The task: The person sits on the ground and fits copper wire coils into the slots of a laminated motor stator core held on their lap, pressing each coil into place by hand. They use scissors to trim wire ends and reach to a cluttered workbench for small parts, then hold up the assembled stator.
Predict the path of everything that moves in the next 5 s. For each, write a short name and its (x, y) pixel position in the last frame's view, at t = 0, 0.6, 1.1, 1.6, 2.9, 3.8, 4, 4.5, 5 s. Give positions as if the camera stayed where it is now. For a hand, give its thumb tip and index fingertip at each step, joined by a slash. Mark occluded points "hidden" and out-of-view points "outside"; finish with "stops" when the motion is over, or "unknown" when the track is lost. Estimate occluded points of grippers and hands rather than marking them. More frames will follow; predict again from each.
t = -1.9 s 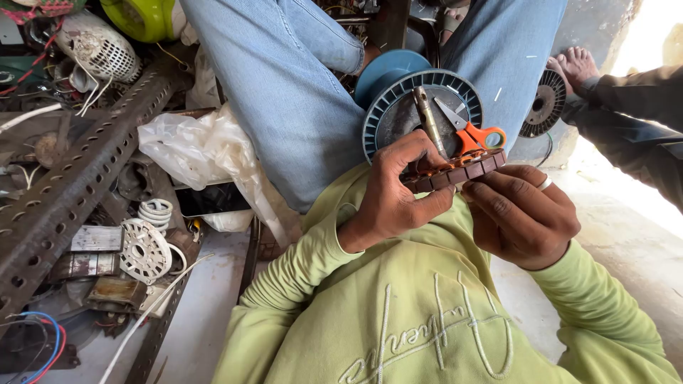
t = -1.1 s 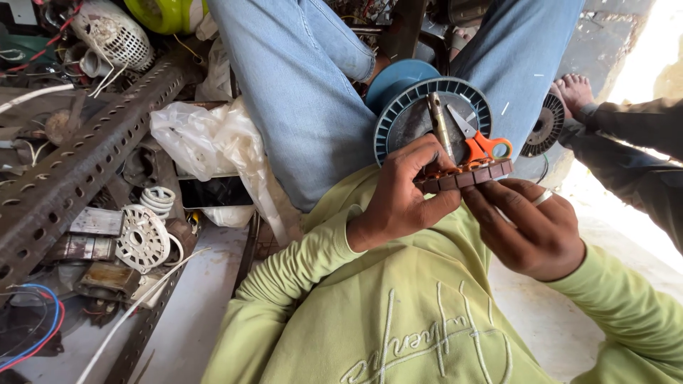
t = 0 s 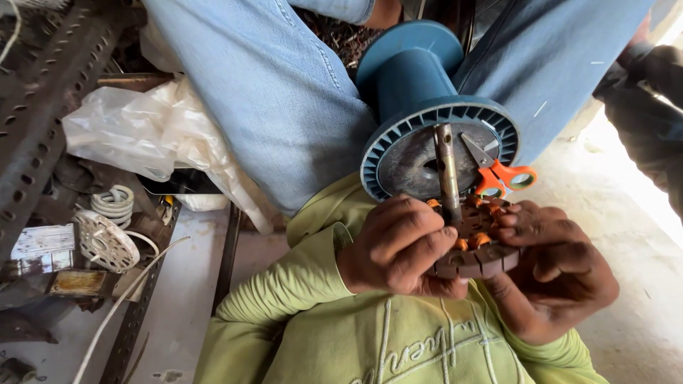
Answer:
motor stator with copper coils and shaft: (461, 240) (467, 236) (466, 231) (485, 247) (487, 294) stops
small white insulation paper piece: hidden hidden hidden hidden hidden (484, 362) (479, 355) outside (472, 365)
left hand: (470, 291)/(448, 231) (478, 281)/(451, 225) (464, 247)/(464, 232) (490, 267)/(482, 247) outside/(434, 376) outside outside outside outside
right hand: (491, 264)/(539, 273) (490, 252)/(544, 267) (491, 240)/(497, 250) (620, 89)/(630, 70) (559, 333)/(558, 334) (489, 345)/(480, 331) (481, 331)/(474, 319) (487, 364)/(490, 374) (477, 334)/(484, 334)

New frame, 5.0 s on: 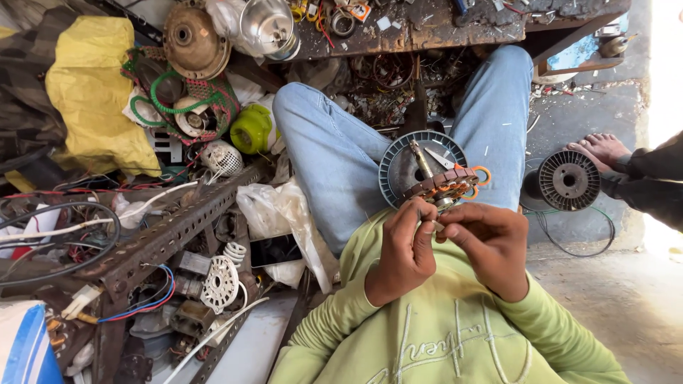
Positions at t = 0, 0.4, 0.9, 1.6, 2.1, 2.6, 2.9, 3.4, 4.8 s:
motor stator with copper coils and shaft: (441, 187) (441, 187) (441, 187) (426, 176) (425, 176) (420, 173) stops
small white insulation paper piece: (438, 226) (443, 222) (444, 217) (433, 181) (431, 181) (422, 177) (421, 177) (421, 179) hidden
left hand: (431, 216)/(431, 219) (438, 216)/(436, 217) (434, 210)/(433, 211) (417, 185)/(413, 173) (414, 184)/(412, 171) (417, 180)/(410, 173) (417, 180)/(410, 173) (417, 181)/(410, 175) (412, 178)/(405, 170)
right hand: (449, 227)/(448, 217) (455, 224)/(451, 217) (446, 226)/(450, 213) (453, 178)/(436, 171) (447, 174)/(436, 172) (436, 173)/(425, 168) (434, 174)/(423, 169) stops

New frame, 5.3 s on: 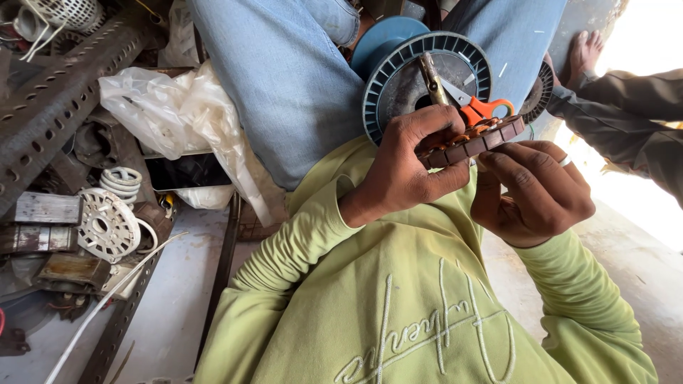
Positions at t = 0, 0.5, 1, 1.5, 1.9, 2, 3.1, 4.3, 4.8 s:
motor stator with copper coils and shaft: (470, 143) (471, 144) (462, 148) (463, 153) (456, 149) (458, 151) (461, 149) (474, 181) (481, 203)
left hand: (466, 159)/(450, 149) (466, 159)/(454, 147) (455, 162)/(447, 150) (471, 179)/(445, 153) (464, 180)/(439, 148) (464, 183)/(441, 146) (457, 171)/(448, 132) (478, 195)/(483, 170) (483, 221)/(486, 190)
right hand: (498, 157)/(489, 151) (503, 163)/(487, 151) (478, 162)/(473, 149) (490, 170)/(500, 156) (475, 161)/(486, 151) (472, 167)/(490, 160) (483, 159)/(509, 163) (493, 182)/(514, 186) outside

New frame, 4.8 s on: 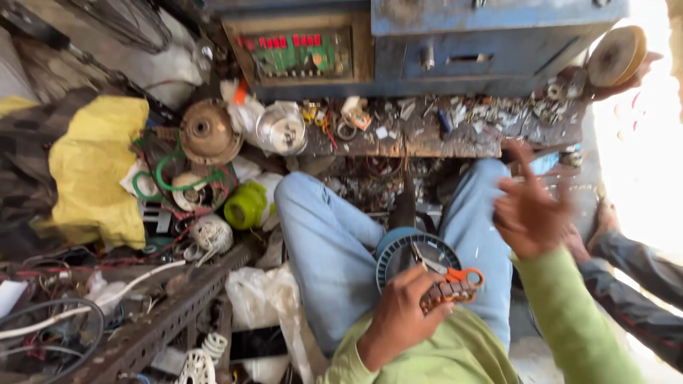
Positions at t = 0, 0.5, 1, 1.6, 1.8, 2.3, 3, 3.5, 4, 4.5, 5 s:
motor stator with copper coils and shaft: (446, 292) (446, 288) (452, 296) (455, 307) (453, 306) hidden hidden (457, 274) stops
orange-handled scissors: (452, 274) (452, 274) (452, 274) (452, 274) (452, 274) (457, 280) (507, 289) (623, 311) (555, 317) (512, 325) (500, 321)
small white insulation paper piece: hidden hidden hidden hidden hidden hidden hidden hidden hidden (517, 293) (503, 284)
left hand: (452, 307)/(443, 281) (450, 305)/(436, 273) (398, 225)/(393, 220) (390, 160)/(395, 138) (395, 160)/(401, 140) (397, 154)/(404, 135) (359, 165)/(352, 143) unknown
right hand: (557, 171)/(505, 143) (378, 156)/(385, 143) (509, 224)/(505, 213) (479, 304)/(478, 277) (476, 303)/(474, 270) (469, 298)/(465, 278) (513, 310)/(510, 287) (679, 351)/(634, 314) (592, 372)/(574, 315) (519, 367)/(516, 317) (507, 359)/(499, 310)

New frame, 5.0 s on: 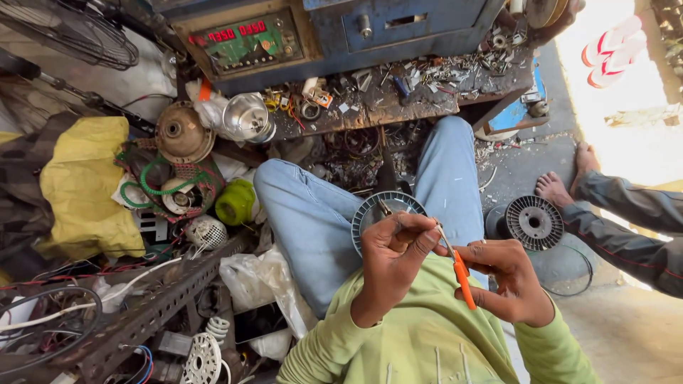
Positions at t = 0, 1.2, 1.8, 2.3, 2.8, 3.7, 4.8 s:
orange-handled scissors: (459, 266) (463, 263) (448, 263) (451, 267) (478, 216) (443, 221) (442, 218)
small white insulation paper piece: (438, 226) (428, 222) (430, 227) (434, 231) (410, 234) (374, 238) (431, 272)
left hand: (433, 234)/(433, 227) (422, 225)/(414, 220) (425, 232)/(422, 225) (428, 235)/(428, 230) (413, 231)/(410, 221) (369, 240)/(367, 234) (428, 271)/(412, 261)
right hand: (460, 294)/(448, 253) (466, 284)/(454, 250) (449, 286)/(445, 247) (456, 293)/(443, 254) (475, 239)/(479, 213) (446, 228)/(439, 214) (435, 269)/(434, 266)

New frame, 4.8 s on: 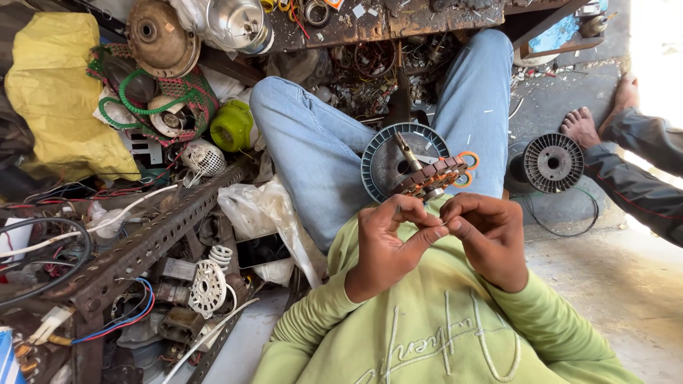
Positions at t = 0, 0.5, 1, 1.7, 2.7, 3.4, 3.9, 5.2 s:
motor stator with copper coils and shaft: (429, 178) (429, 178) (429, 178) (429, 178) (417, 179) (418, 172) stops
small white insulation paper piece: (444, 225) (440, 211) (441, 220) (438, 212) (419, 179) (414, 174) (411, 170) hidden
left hand: (442, 225)/(425, 214) (431, 216)/(423, 200) (435, 213)/(434, 217) (428, 206)/(424, 202) (398, 176)/(394, 162) (405, 172)/(398, 162) (404, 171)/(394, 164) (397, 171)/(389, 167)
right hand: (449, 222)/(447, 219) (449, 216)/(450, 211) (449, 222)/(447, 213) (437, 221)/(440, 207) (434, 177)/(425, 173) (421, 165)/(416, 161) (424, 165)/(415, 160) (427, 175)/(411, 163)

